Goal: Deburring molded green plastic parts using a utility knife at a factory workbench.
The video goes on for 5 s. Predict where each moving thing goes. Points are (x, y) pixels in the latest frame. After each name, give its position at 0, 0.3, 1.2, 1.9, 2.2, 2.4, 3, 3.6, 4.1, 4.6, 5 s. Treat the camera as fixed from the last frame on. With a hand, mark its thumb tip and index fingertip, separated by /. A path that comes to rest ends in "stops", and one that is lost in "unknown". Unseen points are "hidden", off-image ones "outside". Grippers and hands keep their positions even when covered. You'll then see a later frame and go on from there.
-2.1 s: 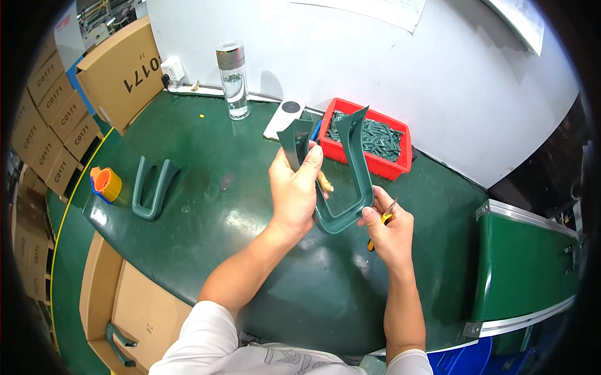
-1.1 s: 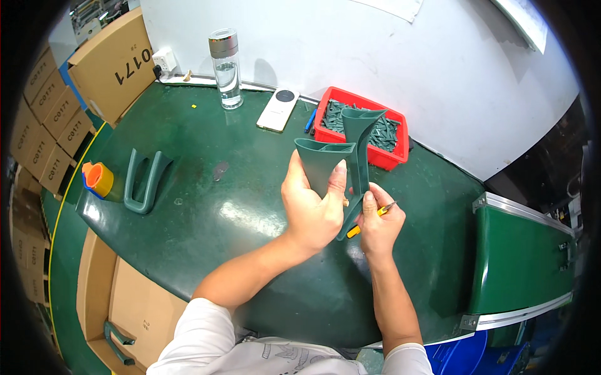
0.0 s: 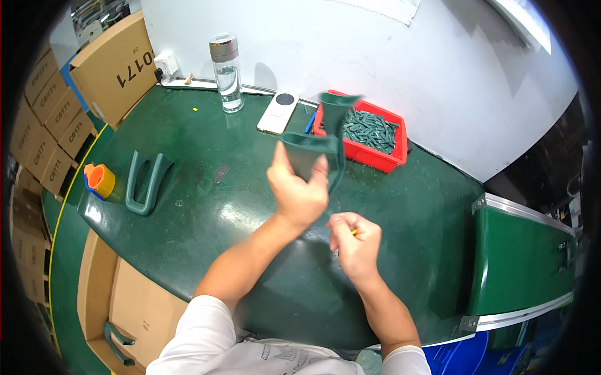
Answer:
green U-shaped plastic part: (325, 155) (326, 203) (293, 114) (321, 121) (325, 122) (325, 122) (254, 114) (254, 114) (261, 114) (282, 128) (282, 121)
yellow utility knife: (349, 236) (424, 194) (399, 209) (401, 215) (403, 215) (405, 214) (405, 222) (401, 226) (401, 224) (398, 214) (399, 221)
small tan-handled tool: (318, 176) (311, 170) hidden hidden hidden hidden (349, 165) (352, 169) (354, 173) (371, 202) (370, 194)
left hand: (321, 153)/(309, 145) (310, 136)/(303, 138) (347, 182)/(346, 153) (356, 212)/(358, 180) (359, 214)/(359, 184) (360, 215)/(359, 186) (345, 205)/(343, 167) (343, 210)/(347, 173) (344, 213)/(348, 176) (359, 242)/(367, 208) (359, 233)/(367, 199)
right hand: (343, 218)/(338, 223) (436, 176)/(440, 161) (389, 200)/(378, 202) (375, 208)/(385, 201) (378, 206)/(389, 202) (380, 204)/(390, 203) (384, 211)/(383, 208) (377, 216)/(378, 214) (377, 215)/(377, 210) (381, 200)/(379, 200) (397, 208)/(382, 226)

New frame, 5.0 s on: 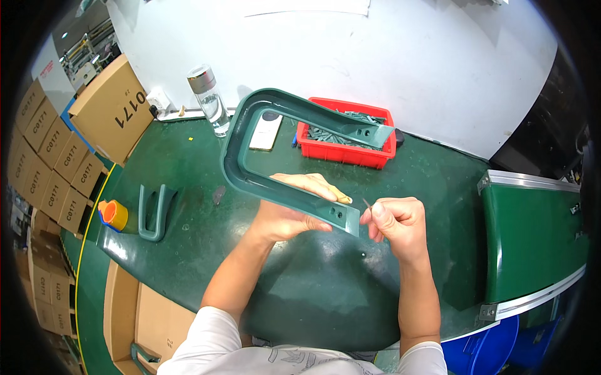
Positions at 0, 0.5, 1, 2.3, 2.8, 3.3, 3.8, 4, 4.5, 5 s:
green U-shaped plastic part: (242, 142) (233, 137) (246, 143) (259, 146) (255, 142) (258, 139) (257, 143) (263, 143) (260, 134) (262, 134)
yellow utility knife: (379, 217) (374, 231) (379, 221) (391, 213) (424, 194) (404, 197) (409, 194) (422, 191) (411, 224) (407, 216)
small tan-handled tool: (339, 195) (329, 185) hidden hidden (341, 198) (344, 212) (348, 226) (349, 247) (337, 235) (337, 235)
left hand: (334, 235)/(337, 200) (325, 224)/(326, 187) (309, 185)/(305, 163) (326, 198)/(320, 176) (333, 226)/(330, 194) (328, 248)/(330, 208) (329, 265)/(334, 223) (325, 277)/(336, 239) (311, 266)/(320, 228) (312, 265)/(320, 228)
right hand: (373, 204)/(365, 224) (357, 218)/(360, 237) (355, 218)/(356, 205) (368, 201)/(374, 193) (411, 174)/(412, 173) (389, 182)/(391, 180) (397, 178)/(400, 176) (415, 169)/(412, 172) (416, 182)/(396, 204) unknown

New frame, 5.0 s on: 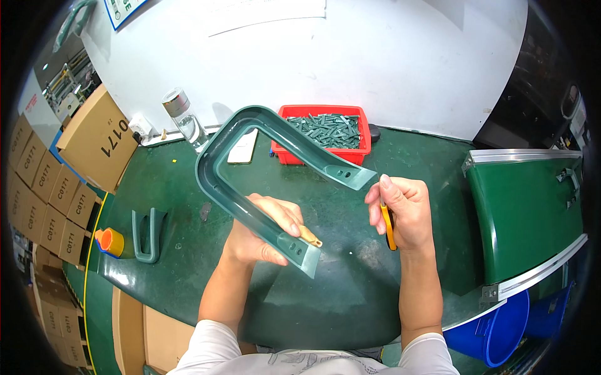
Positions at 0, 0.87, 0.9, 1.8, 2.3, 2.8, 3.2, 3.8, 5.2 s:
green U-shaped plastic part: (225, 150) (263, 159) (263, 159) (283, 189) (291, 192) (293, 192) (290, 191) (292, 194) (280, 191)
yellow utility knife: (382, 210) (374, 198) (373, 198) (338, 246) (343, 253) (343, 253) (347, 253) (342, 258) (338, 258)
small tan-handled tool: (310, 236) (272, 177) (272, 177) (290, 217) (295, 224) (295, 224) (292, 222) (291, 228) (290, 215)
left hand: (288, 268)/(292, 232) (232, 176)/(260, 163) (232, 176)/(261, 163) (271, 164)/(284, 195) (285, 169)/(292, 188) (288, 171)/(297, 187) (285, 171)/(291, 191) (287, 172)/(292, 200) (263, 165)/(285, 191)

